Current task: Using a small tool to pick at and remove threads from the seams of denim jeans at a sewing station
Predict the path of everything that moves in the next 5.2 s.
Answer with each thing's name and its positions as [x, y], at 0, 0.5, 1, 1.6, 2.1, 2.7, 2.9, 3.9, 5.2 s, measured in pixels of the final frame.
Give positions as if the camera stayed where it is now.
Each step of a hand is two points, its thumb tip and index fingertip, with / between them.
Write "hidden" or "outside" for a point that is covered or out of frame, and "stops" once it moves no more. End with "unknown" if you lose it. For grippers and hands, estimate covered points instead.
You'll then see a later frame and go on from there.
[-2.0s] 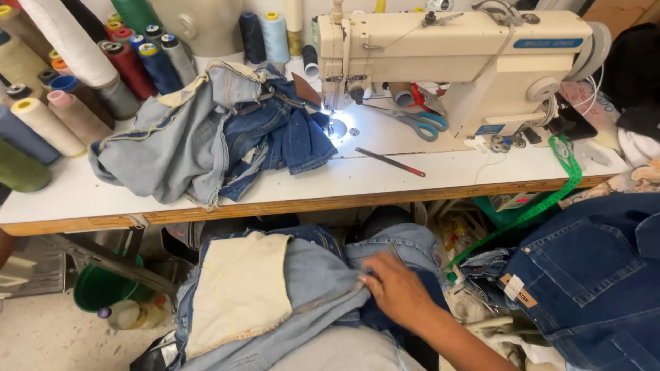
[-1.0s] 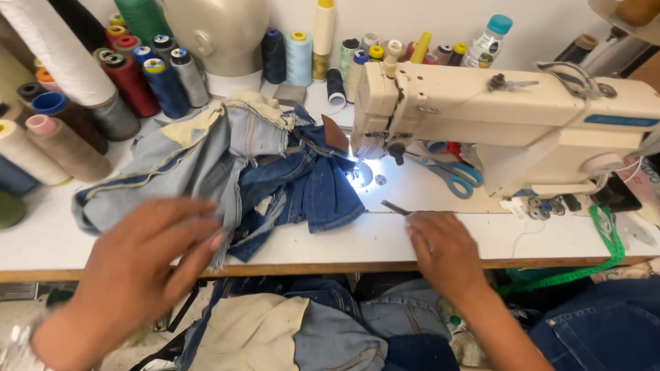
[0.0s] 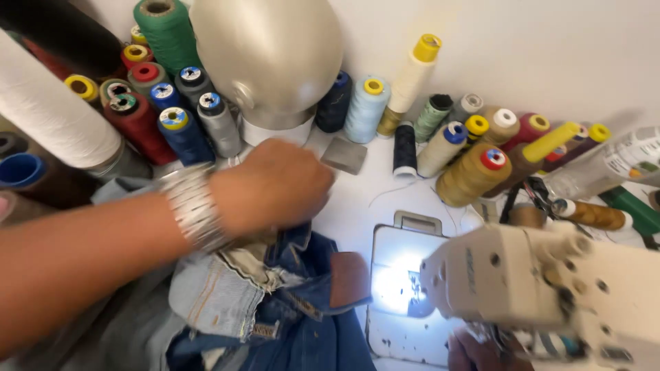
gray sharpening stone: [344, 156] [347, 179] outside outside outside outside stops
left hand: [322, 187]/[309, 190] [346, 190]/[351, 161] outside outside outside outside outside stops
right hand: [457, 340]/[452, 335] outside outside outside outside outside outside outside outside

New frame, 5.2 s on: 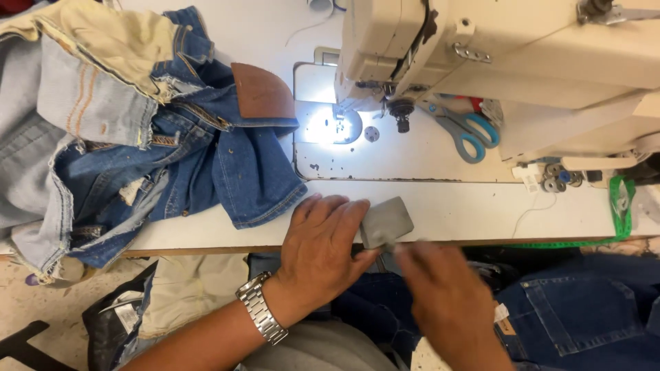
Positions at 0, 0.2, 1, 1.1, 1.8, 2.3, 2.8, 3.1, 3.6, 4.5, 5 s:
thin metal blade with red end: [395, 248] [401, 241] [393, 254] [422, 231] [424, 234] [409, 239] [405, 241] [388, 249] [385, 248] [423, 225] [425, 224]
right hand: [423, 257]/[412, 246] [438, 263]/[408, 246] [425, 264]/[408, 247] [427, 262]/[412, 238] [432, 269]/[406, 240] [424, 258]/[404, 239] [422, 259]/[402, 240] [424, 265]/[396, 251] [418, 260]/[398, 248] [436, 261]/[416, 234] [440, 257]/[421, 234]

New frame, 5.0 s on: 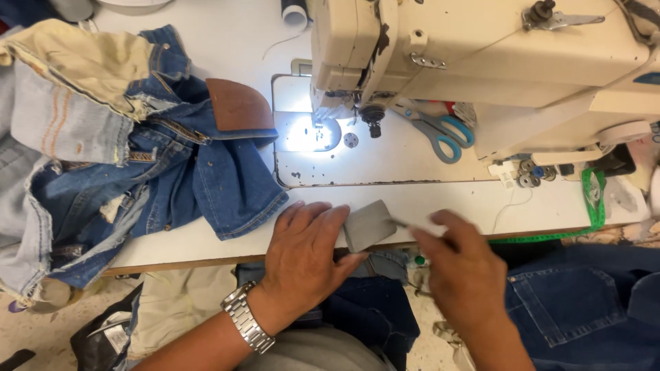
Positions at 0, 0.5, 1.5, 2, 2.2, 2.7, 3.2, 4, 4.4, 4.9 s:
thin metal blade with red end: [409, 228] [428, 242] [402, 259] [401, 257] [401, 255] [410, 261] [405, 251] [396, 243] [389, 219] [400, 258]
gray sharpening stone: [369, 226] [374, 236] [379, 232] [378, 231] [380, 232] [379, 232] [379, 231] [377, 231] [380, 238] [379, 231]
left hand: [363, 256]/[348, 210] [391, 276]/[364, 223] [383, 260]/[368, 204] [380, 261]/[369, 205] [379, 262]/[369, 206] [381, 262]/[370, 206] [382, 261]/[370, 207] [376, 262]/[368, 209] stops
right hand: [427, 259]/[406, 238] [439, 261]/[438, 235] [440, 304]/[403, 259] [447, 289]/[404, 255] [436, 280]/[403, 253] [418, 260]/[433, 280] [399, 245]/[436, 268] [392, 238]/[432, 259] [384, 210]/[420, 235] [402, 257]/[417, 272]

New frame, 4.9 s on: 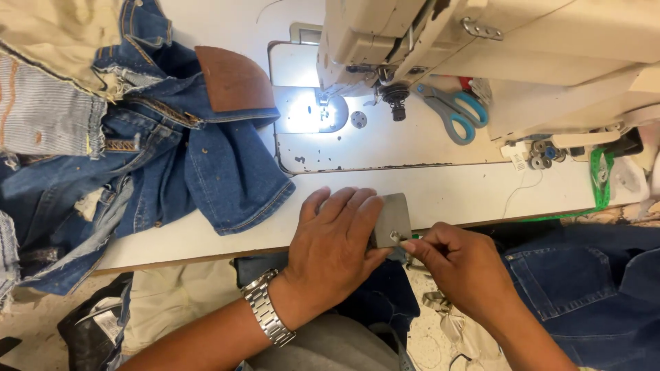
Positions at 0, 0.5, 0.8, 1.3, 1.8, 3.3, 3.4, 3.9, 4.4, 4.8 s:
thin metal blade with red end: [407, 243] [395, 190] [415, 243] [403, 207] [410, 245] [396, 199] [393, 186] [408, 237] [394, 200] [417, 240]
right hand: [410, 243]/[425, 258] [400, 192]/[415, 213] [421, 242]/[435, 263] [406, 208]/[424, 229] [417, 244]/[430, 260] [400, 197]/[422, 220] [400, 185]/[414, 207] [411, 237]/[432, 255] [400, 196]/[423, 216] [424, 244]/[424, 245]

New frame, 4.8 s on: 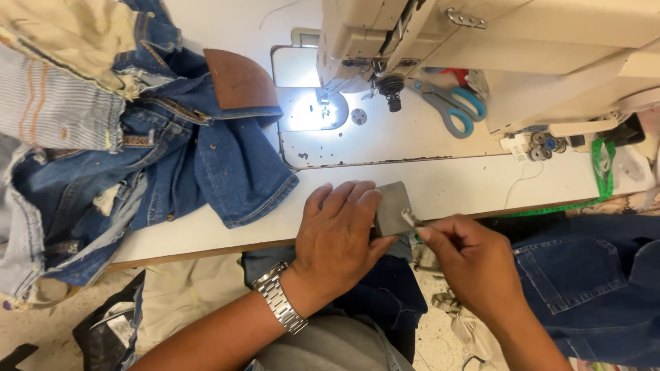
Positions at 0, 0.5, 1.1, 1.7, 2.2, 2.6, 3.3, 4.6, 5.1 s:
thin metal blade with red end: [418, 227] [407, 205] [414, 228] [397, 179] [409, 218] [403, 201] [409, 222] [388, 285] [392, 286]
gray sharpening stone: [393, 208] [393, 206] [394, 207] [395, 208] [393, 207] [394, 207] [393, 207] [406, 219] [406, 219]
left hand: [396, 232]/[378, 191] [394, 230]/[377, 192] [394, 235]/[377, 192] [391, 234]/[380, 193] [391, 233]/[381, 191] [391, 233]/[380, 192] [394, 231]/[378, 194] [389, 302]/[401, 269] [390, 300]/[406, 273]
right hand: [425, 230]/[425, 232] [412, 207]/[418, 219] [419, 229]/[425, 236] [403, 176]/[414, 193] [415, 217]/[430, 233] [408, 195]/[422, 209] [412, 223]/[428, 238] [388, 295]/[403, 282] [388, 297]/[403, 284]

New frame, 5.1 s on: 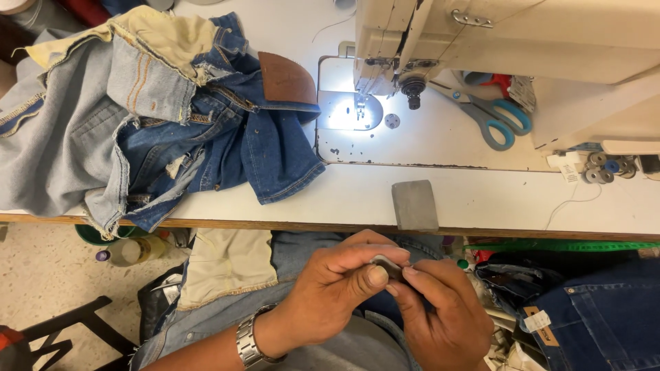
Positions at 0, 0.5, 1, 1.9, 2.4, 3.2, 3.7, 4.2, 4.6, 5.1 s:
thin metal blade with red end: [393, 268] [390, 265] [394, 275] [471, 269] [473, 278] [362, 287] [260, 299] [359, 302] [256, 305] [239, 302]
gray sharpening stone: [415, 205] [415, 205] [415, 205] [395, 161] [263, 7] hidden hidden hidden hidden hidden
inside-out jeans with cream pocket lining: [274, 278] [274, 278] [274, 278] [274, 278] [274, 278] [274, 278] [277, 269] [305, 298] [288, 315] [282, 320]
left hand: [384, 273]/[406, 255] [382, 271]/[397, 256] [379, 268]/[393, 270] [388, 189]/[395, 133] [270, 22]/outside [85, 305]/[80, 292] [168, 354]/[160, 335] outside outside outside
right hand: [391, 282]/[406, 271] [390, 277]/[405, 271] [387, 280]/[398, 279] [461, 277]/[478, 265] [476, 272]/[462, 269] [368, 279]/[372, 284] [265, 309]/[253, 290] [340, 315]/[340, 309] [253, 308]/[245, 306] [233, 317]/[231, 308]

